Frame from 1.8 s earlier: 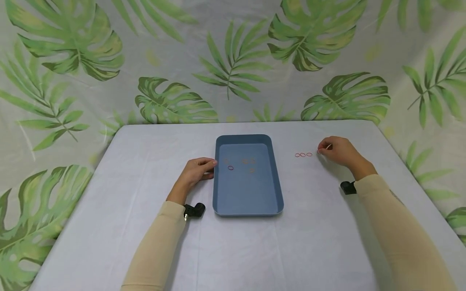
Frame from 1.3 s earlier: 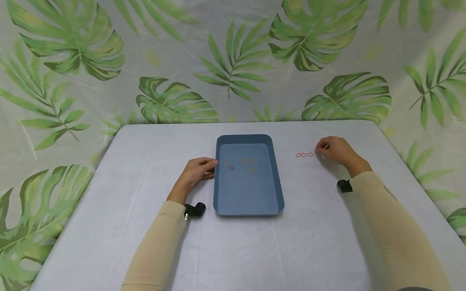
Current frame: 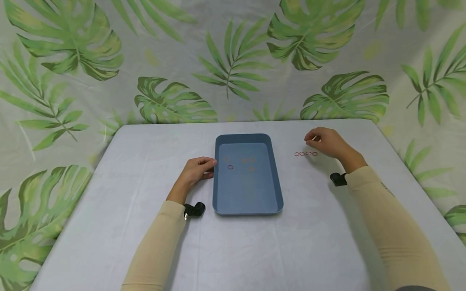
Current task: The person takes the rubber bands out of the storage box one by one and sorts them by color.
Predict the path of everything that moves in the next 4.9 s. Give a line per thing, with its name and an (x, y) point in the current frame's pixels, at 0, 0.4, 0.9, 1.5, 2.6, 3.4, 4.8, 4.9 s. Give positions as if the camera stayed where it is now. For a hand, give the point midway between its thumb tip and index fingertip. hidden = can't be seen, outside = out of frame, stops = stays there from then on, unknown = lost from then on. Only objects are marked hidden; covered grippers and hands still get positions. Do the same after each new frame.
red rubber band: (230, 167) (230, 167) (230, 167) (230, 167) (230, 166) (228, 164) (262, 147) (271, 147)
right hand: (308, 142) (282, 141) (253, 141) (238, 155) (234, 164) (231, 162) (265, 145) (273, 146)

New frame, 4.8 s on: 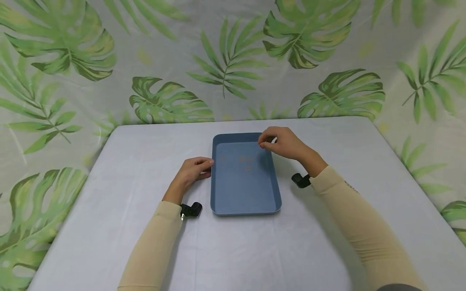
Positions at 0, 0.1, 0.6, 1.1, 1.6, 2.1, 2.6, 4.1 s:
red rubber band: (259, 146) (268, 147) (303, 147) (318, 150) (322, 152) (320, 153) (319, 153) hidden
right hand: (262, 145) (270, 145) (305, 145) (318, 147) (323, 149) (322, 149) (320, 150) (269, 149)

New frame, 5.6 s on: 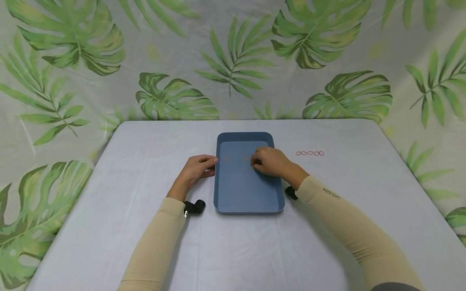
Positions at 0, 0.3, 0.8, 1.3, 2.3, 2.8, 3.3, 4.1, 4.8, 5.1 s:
orange rubber band: (253, 167) (253, 167) (250, 162) (261, 155) (305, 161) (301, 165) (301, 165) (300, 166) (300, 166) hidden
right hand: (255, 166) (256, 167) (253, 161) (265, 153) (308, 159) (303, 163) (303, 164) (300, 155) (282, 146) (268, 147)

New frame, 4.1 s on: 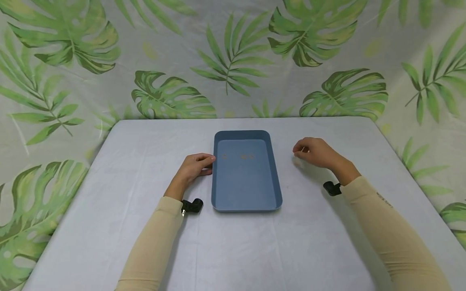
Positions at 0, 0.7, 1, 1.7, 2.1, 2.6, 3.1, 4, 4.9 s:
orange rubber band: (250, 157) (250, 157) (250, 157) (250, 157) (250, 157) (250, 156) (249, 157) (247, 151) (256, 146)
right hand: (297, 154) (279, 144) (265, 145) (253, 151) (253, 155) (252, 156) (252, 156) (250, 150) (259, 144)

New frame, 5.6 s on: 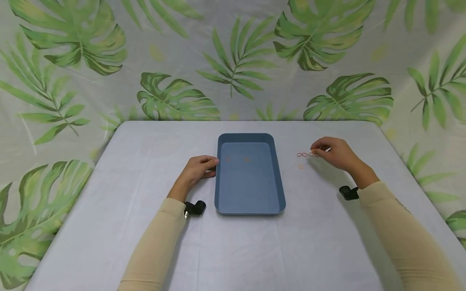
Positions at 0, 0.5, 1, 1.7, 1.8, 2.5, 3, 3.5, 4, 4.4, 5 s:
orange rubber band: (312, 153) (314, 157) (310, 163) (307, 166) stops
right hand: (314, 151) (317, 155) (313, 161) (309, 163) (309, 163) (308, 163) (300, 154) (285, 151) (266, 147) (255, 146) (255, 154)

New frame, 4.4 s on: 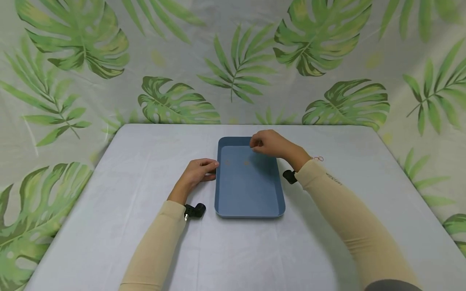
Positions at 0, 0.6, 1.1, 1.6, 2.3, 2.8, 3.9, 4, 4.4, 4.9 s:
orange rubber band: (247, 162) (247, 162) (247, 163) (247, 163) (248, 163) (252, 152) (319, 157) (322, 159) (322, 163) (314, 168)
right hand: (255, 149) (254, 157) (250, 160) (250, 162) (250, 161) (255, 151) (320, 155) (323, 157) (323, 162) (316, 167)

